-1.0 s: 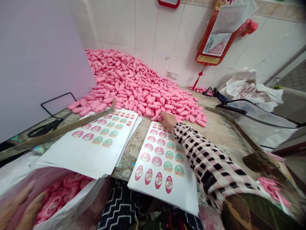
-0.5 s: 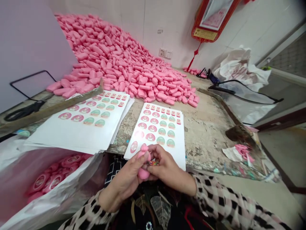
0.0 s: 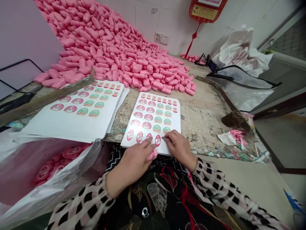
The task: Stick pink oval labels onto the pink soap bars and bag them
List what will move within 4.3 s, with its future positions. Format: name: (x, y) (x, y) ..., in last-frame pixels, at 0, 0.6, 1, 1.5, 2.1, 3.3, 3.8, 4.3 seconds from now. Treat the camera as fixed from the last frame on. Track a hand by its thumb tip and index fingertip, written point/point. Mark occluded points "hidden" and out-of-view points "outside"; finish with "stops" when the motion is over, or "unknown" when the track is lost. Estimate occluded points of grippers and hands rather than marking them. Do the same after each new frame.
pink soap bar: (153, 155) (154, 159) (156, 159) hidden hidden hidden hidden (139, 147)
left hand: (153, 155)/(157, 148) (152, 160)/(162, 148) (152, 161)/(164, 148) (154, 160)/(164, 147) (154, 160)/(163, 148) (153, 160)/(164, 147) (153, 161)/(163, 150) (139, 131)/(149, 135)
right hand: (166, 138)/(165, 138) (165, 138)/(165, 140) (165, 141)/(164, 142) (165, 145)/(163, 146) (165, 140)/(164, 141) (161, 138)/(164, 140) (164, 133)/(166, 135) (161, 136)/(164, 137)

